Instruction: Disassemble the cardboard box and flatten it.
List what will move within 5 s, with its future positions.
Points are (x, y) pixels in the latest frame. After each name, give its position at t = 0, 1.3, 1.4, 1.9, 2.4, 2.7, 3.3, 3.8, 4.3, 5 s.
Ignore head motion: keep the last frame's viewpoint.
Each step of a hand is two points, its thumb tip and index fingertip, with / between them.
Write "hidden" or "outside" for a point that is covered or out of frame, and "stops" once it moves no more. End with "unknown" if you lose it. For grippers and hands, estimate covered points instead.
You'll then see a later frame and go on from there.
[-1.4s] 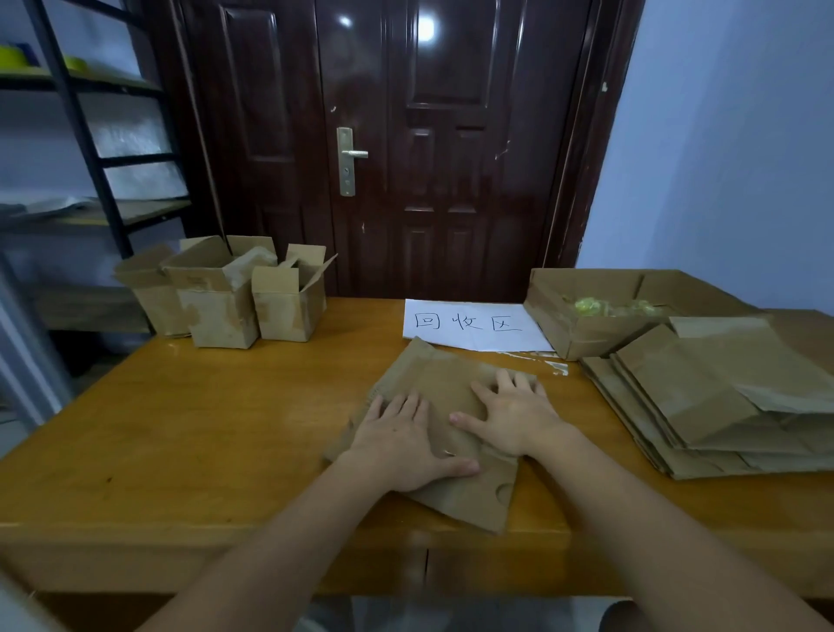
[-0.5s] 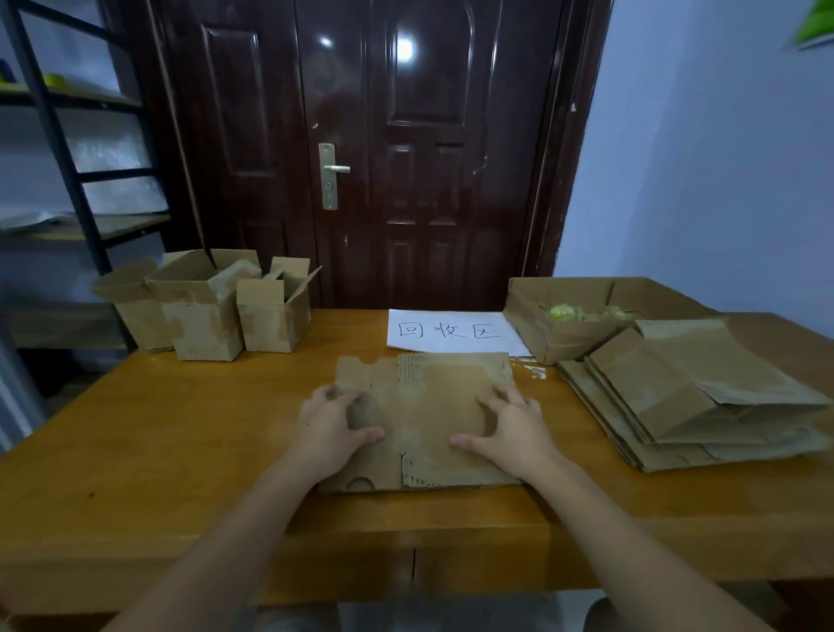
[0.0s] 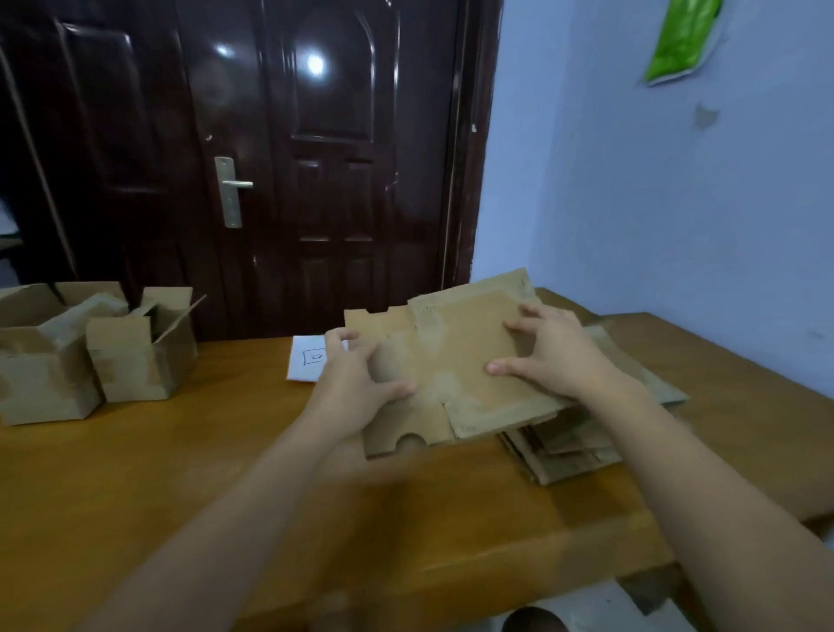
flattened cardboard box with notches: (446, 365) (564, 406) (564, 403) (557, 381) stops
small brown cardboard box: (143, 349) (143, 349) (143, 349) (143, 349) (143, 349) (173, 348) (218, 379) (298, 405) stops
left hand: (413, 383)/(376, 345) (594, 424)/(559, 386) (585, 417)/(556, 383) (429, 377)/(413, 342) (158, 373)/(131, 334) (140, 347)/(122, 313) (169, 363)/(169, 329) (279, 399)/(284, 373) (255, 370)/(276, 377) (284, 421)/(294, 379)
right hand: (483, 367)/(506, 318) (595, 395)/(602, 375) (594, 395)/(599, 369) (463, 356)/(460, 327) (179, 362)/(183, 327) (143, 332)/(148, 312) (198, 353)/(184, 349) (323, 385)/(306, 376) (306, 394)/(297, 392) (300, 419)/(290, 394)

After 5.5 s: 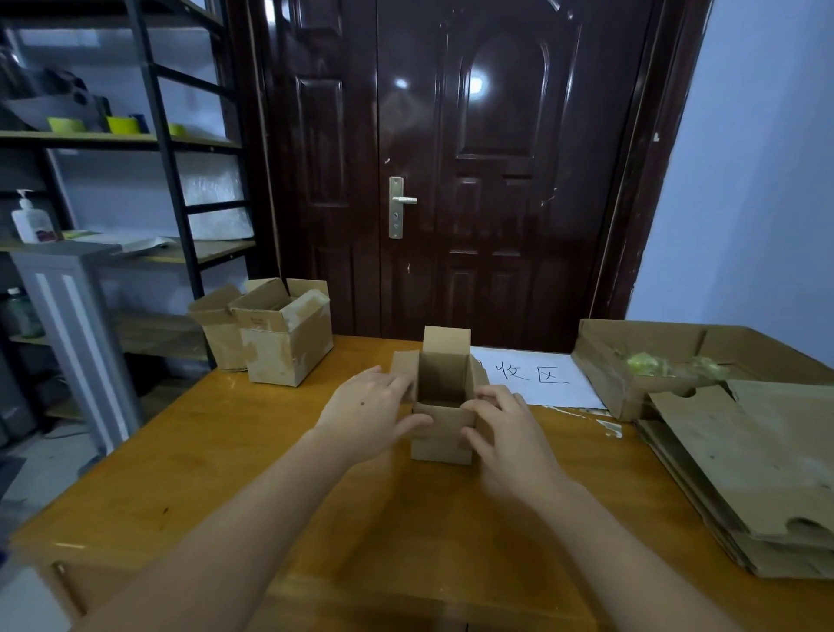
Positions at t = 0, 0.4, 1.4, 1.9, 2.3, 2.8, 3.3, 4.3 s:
small brown cardboard box: (443, 405) (446, 405) (462, 420) (465, 410) (469, 407) (472, 386) (493, 424) (491, 448)
strip of clear packing tape: hidden hidden hidden hidden hidden (477, 365) (488, 383) (498, 412)
left hand: (432, 414)/(416, 372) (443, 418)/(421, 371) (463, 423)/(430, 364) (446, 429)/(397, 347) (454, 449)/(428, 394) (449, 411)/(419, 356) (480, 430)/(448, 357) (481, 454)/(491, 410)
right hand: (467, 425)/(461, 404) (471, 417)/(471, 384) (473, 429)/(488, 371) (499, 421)/(544, 373) (491, 454)/(505, 415) (513, 417)/(528, 373) (538, 382)/(527, 382) (530, 414)/(517, 391)

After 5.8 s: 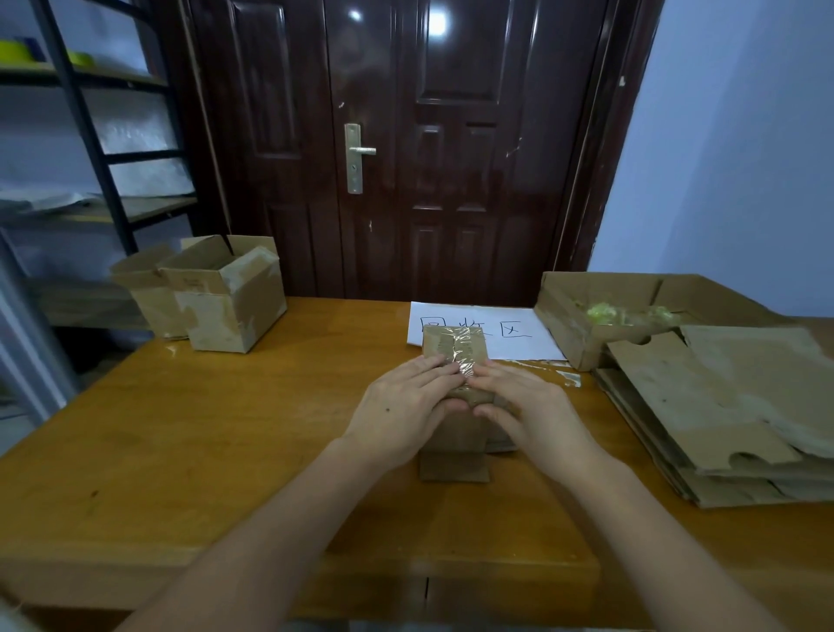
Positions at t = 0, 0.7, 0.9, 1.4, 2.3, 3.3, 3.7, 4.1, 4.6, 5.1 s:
strip of clear packing tape: (460, 354) (460, 354) (461, 355) (462, 357) (457, 363) (448, 366) (446, 366) (447, 361) (466, 346) (463, 353)
left hand: (460, 401)/(458, 375) (461, 412)/(459, 370) (461, 412)/(460, 368) (451, 394)/(462, 361) (451, 382)/(455, 351) (477, 402)/(446, 349) (463, 404)/(441, 337) (462, 403)/(438, 334) (465, 406)/(440, 335) (468, 401)/(442, 348)
right hand: (479, 411)/(467, 377) (477, 405)/(466, 395) (481, 398)/(474, 397) (486, 424)/(468, 406) (463, 384)/(456, 374) (441, 367)/(432, 367) (451, 362)/(435, 361) (443, 367)/(445, 353) (479, 333)/(468, 335) (462, 348)/(470, 365)

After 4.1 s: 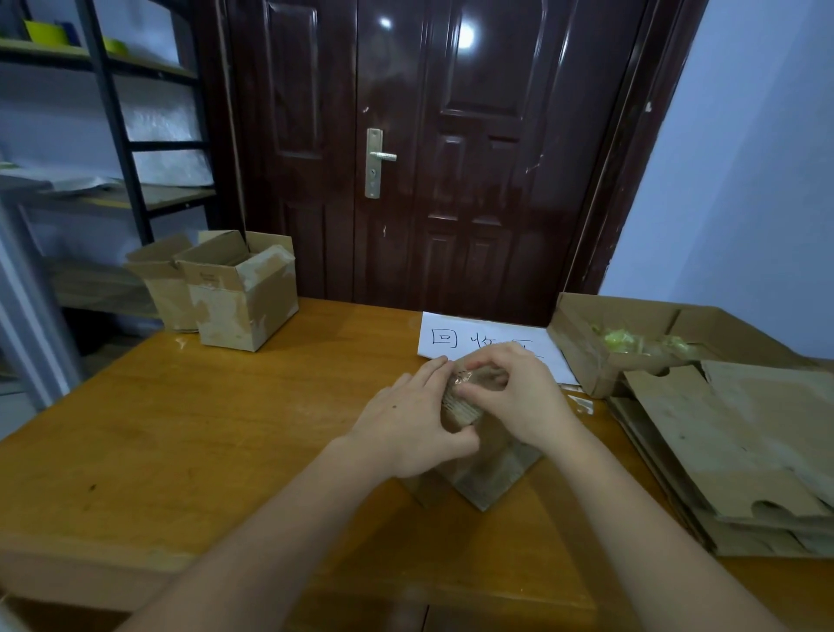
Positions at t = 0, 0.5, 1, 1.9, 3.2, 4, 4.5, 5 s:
small brown cardboard box: (478, 433) (477, 428) (476, 428) (460, 417) (453, 412) (460, 411) stops
strip of clear packing tape: (463, 379) (482, 365) (478, 372) (515, 359) (513, 376) (628, 336) (630, 346) hidden
left hand: (476, 424)/(455, 350) (479, 428)/(456, 352) (482, 422)/(458, 365) (497, 400)/(470, 343) (488, 405)/(471, 343) (492, 406)/(477, 338) (491, 408)/(475, 341) (498, 408)/(483, 341)
right hand: (458, 385)/(461, 371) (497, 352)/(485, 353) (478, 367)/(485, 384) (521, 344)/(520, 351) (512, 360)/(492, 366) (633, 337)/(627, 324) (638, 350)/(620, 359) (521, 354)/(519, 324)

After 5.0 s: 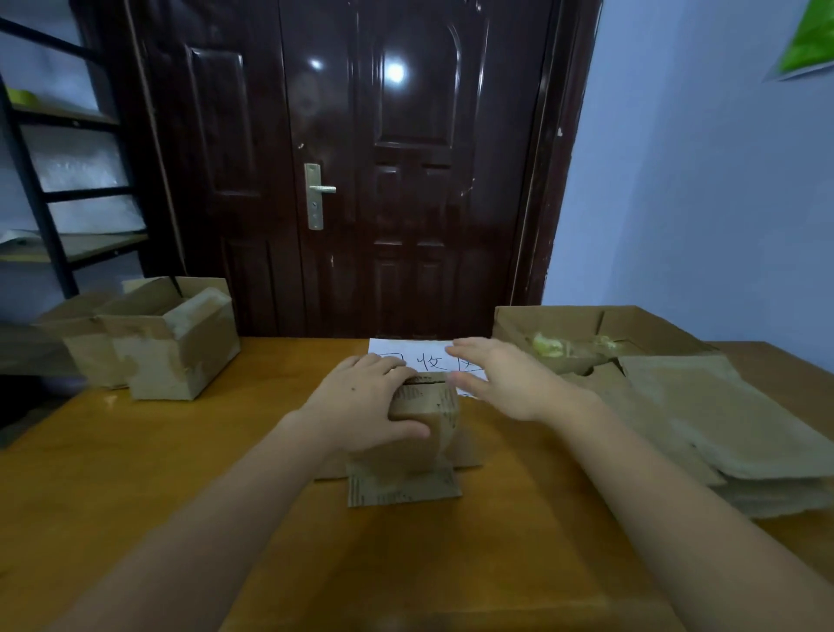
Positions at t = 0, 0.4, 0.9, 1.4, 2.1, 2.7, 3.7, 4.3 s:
left hand: (431, 426)/(415, 363) (397, 417)/(395, 370) (392, 415)/(386, 381) (378, 442)/(375, 415) (403, 434)/(372, 360) (399, 438)/(397, 389) (394, 394)/(369, 354) (392, 395)/(367, 360)
right hand: (448, 371)/(446, 343) (410, 412)/(404, 370) (431, 414)/(416, 391) (409, 443)/(405, 401) (404, 433)/(404, 400) (396, 449)/(406, 364) (396, 451)/(397, 375) (421, 422)/(431, 358)

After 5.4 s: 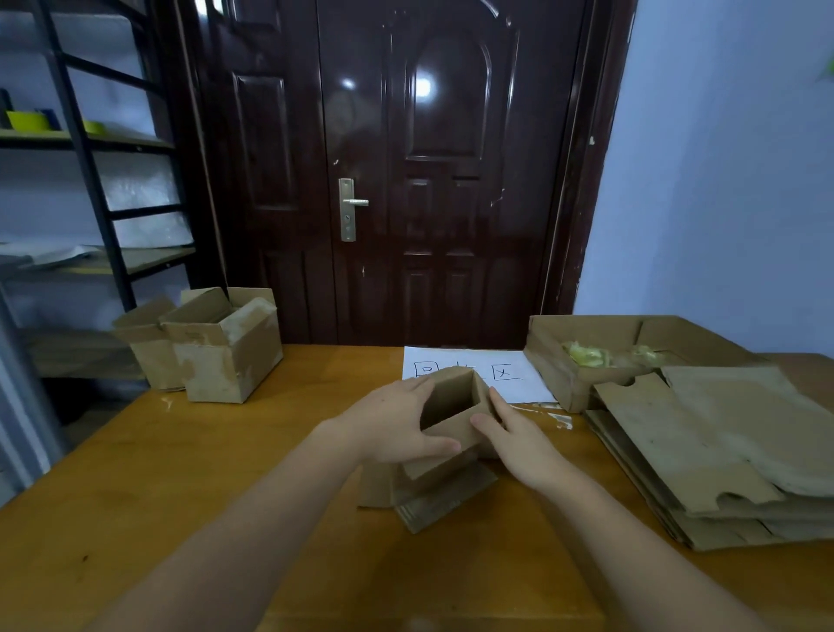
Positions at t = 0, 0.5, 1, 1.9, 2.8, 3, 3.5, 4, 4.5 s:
small brown cardboard box: (437, 446) (465, 447) (471, 443) (516, 459) (497, 450) (505, 469) (525, 491) (503, 493) (458, 467)
left hand: (463, 445)/(443, 383) (505, 450)/(475, 380) (516, 443)/(465, 351) (487, 393)/(477, 384) (434, 384)/(430, 358) (465, 423)/(439, 382) (488, 458)/(455, 414) (469, 505)/(438, 422) (476, 504)/(421, 434)
right hand: (472, 408)/(489, 381) (506, 388)/(523, 376) (511, 376)/(524, 364) (545, 388)/(537, 368) (505, 440)/(516, 379) (509, 461)/(512, 405) (527, 438)/(532, 424) (529, 507)/(522, 433) (462, 469)/(502, 443)

